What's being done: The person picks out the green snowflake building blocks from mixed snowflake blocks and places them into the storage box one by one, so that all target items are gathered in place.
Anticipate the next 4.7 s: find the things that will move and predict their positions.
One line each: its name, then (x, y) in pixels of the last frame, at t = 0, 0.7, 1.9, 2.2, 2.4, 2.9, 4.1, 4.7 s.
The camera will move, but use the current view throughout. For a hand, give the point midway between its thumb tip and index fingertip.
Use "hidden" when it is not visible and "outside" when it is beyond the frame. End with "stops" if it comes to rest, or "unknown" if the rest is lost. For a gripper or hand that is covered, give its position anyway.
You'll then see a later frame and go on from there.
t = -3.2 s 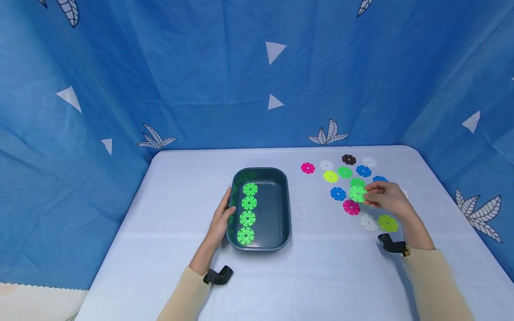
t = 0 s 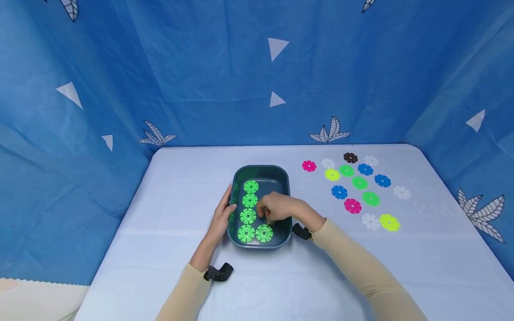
green snowflake block: (371, 199) (371, 199) (371, 199) (371, 199) (372, 199) (373, 198) (318, 183) (268, 197)
right hand: (264, 222) (314, 190) (375, 198) (374, 200) (374, 200) (378, 200) (323, 181) (270, 194)

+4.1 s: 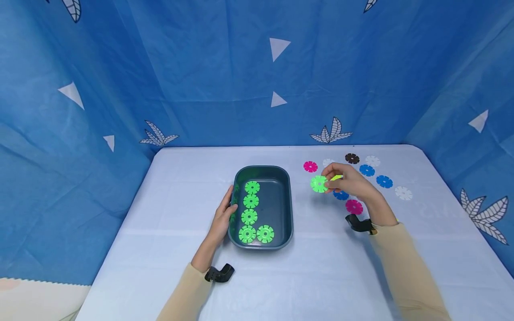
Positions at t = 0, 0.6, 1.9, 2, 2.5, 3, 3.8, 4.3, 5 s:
green snowflake block: (320, 184) (269, 198) (265, 214) stops
right hand: (324, 181) (271, 195) (267, 212) (266, 212) (262, 207) (290, 194) (373, 170) (367, 180) (366, 184)

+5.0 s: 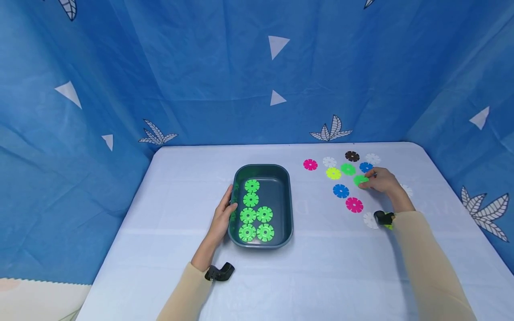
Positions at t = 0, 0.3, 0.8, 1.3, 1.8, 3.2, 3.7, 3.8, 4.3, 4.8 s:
green snowflake block: (361, 181) (362, 180) (362, 182) (351, 179) (309, 171) (265, 197) stops
right hand: (366, 182) (366, 183) (368, 180) (356, 177) (314, 168) (267, 193) (270, 198) (270, 197) (269, 197) (265, 186)

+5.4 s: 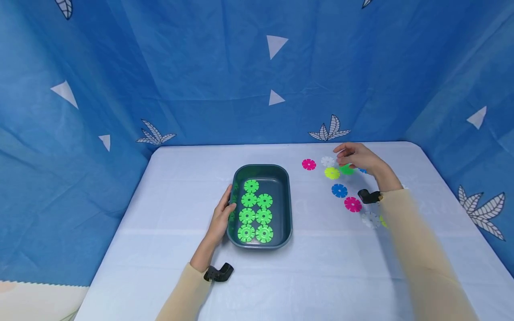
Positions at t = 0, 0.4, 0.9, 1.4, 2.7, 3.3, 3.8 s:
green snowflake block: (346, 169) (346, 169) (346, 169) (346, 169) (317, 159) (270, 171) (264, 182)
right hand: (336, 156) (352, 160) (351, 167) (352, 169) (321, 155) (272, 165) (266, 176)

